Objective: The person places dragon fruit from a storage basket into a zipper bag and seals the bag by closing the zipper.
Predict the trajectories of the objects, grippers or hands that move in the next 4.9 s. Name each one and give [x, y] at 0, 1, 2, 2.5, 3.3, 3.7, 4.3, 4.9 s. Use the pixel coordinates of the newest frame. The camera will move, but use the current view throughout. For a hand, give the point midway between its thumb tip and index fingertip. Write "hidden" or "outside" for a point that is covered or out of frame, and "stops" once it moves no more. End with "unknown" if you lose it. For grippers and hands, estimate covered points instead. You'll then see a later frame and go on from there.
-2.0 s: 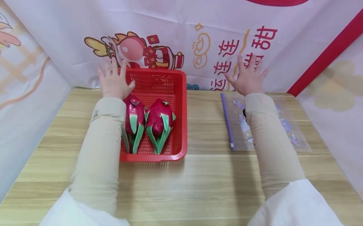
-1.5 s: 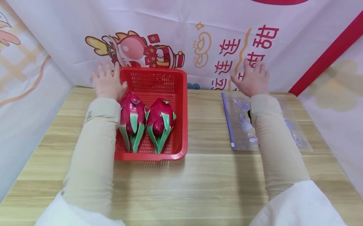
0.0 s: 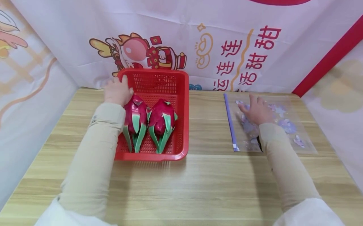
left hand: [127, 82] [111, 90] [109, 100] [110, 99] [111, 91] [113, 95] [113, 96] [113, 99]
right hand: [241, 99] [237, 105] [228, 120] [232, 120] [236, 114] [239, 111] [244, 111] [246, 108]

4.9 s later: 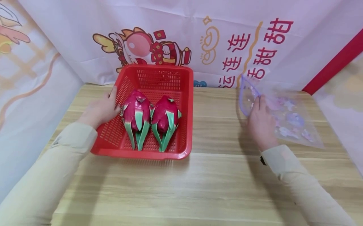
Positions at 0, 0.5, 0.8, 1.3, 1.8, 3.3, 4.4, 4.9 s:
left hand: [116, 96] [116, 97] [116, 97] [117, 94] [116, 94] [116, 93] [147, 92] [170, 107]
right hand: [253, 106] [255, 103] [253, 106] [254, 102] [254, 101] [266, 92] [262, 100] [260, 101]

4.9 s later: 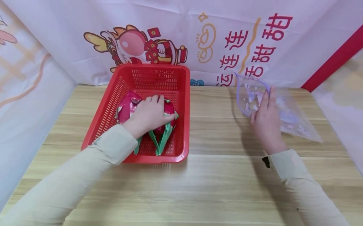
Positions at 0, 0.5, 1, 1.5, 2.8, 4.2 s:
pink dragon fruit: [162, 121] [162, 120] [162, 120] [164, 118] [166, 98] [199, 88]
left hand: [166, 108] [165, 113] [166, 114] [168, 114] [164, 92] [192, 78]

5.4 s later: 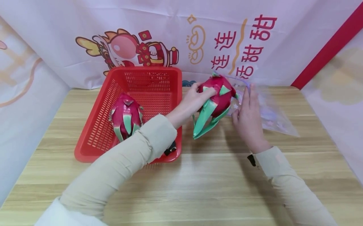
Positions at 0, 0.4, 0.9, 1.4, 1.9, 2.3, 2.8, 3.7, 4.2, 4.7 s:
clear zipper bag with purple zip: [259, 107] [256, 106] [254, 104] [253, 105] [251, 106] [251, 105] [250, 105] [243, 107] stops
left hand: [207, 86] [208, 86] [213, 87] [213, 90] [212, 89] [212, 88] [209, 89] [207, 94] [209, 93] [210, 93]
right hand: [239, 98] [236, 98] [235, 97] [233, 99] [226, 103] [227, 101] [221, 103] [220, 109] [226, 106] [224, 107]

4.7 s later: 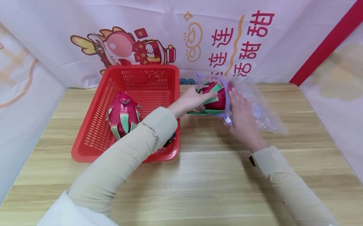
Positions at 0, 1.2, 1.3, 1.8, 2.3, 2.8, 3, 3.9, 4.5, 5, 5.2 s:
clear zipper bag with purple zip: [243, 104] [237, 109] [236, 109] [238, 108] [239, 109] [242, 109] [242, 109] [247, 109] [253, 109] stops
pink dragon fruit: [212, 99] [211, 103] [210, 103] [212, 101] [213, 100] [216, 100] [217, 100] [227, 98] [234, 97] [240, 95] [242, 95]
left hand: [207, 91] [203, 97] [203, 97] [202, 94] [199, 96] [200, 100] [201, 100] [210, 91] [212, 94] [216, 92] [214, 90]
right hand: [222, 105] [218, 111] [218, 111] [221, 106] [224, 106] [228, 107] [229, 106] [234, 107] stops

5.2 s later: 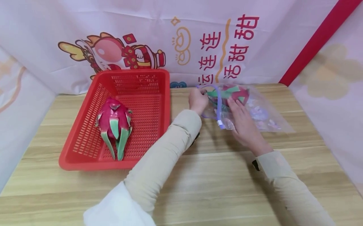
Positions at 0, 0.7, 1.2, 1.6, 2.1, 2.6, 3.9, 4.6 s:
pink dragon fruit: [114, 123] [114, 123] [114, 123] [114, 123] [114, 123] [114, 122] [120, 119] [120, 115]
left hand: [204, 93] [206, 100] [201, 102] [194, 102] [160, 105] [128, 114] [124, 116] [121, 110]

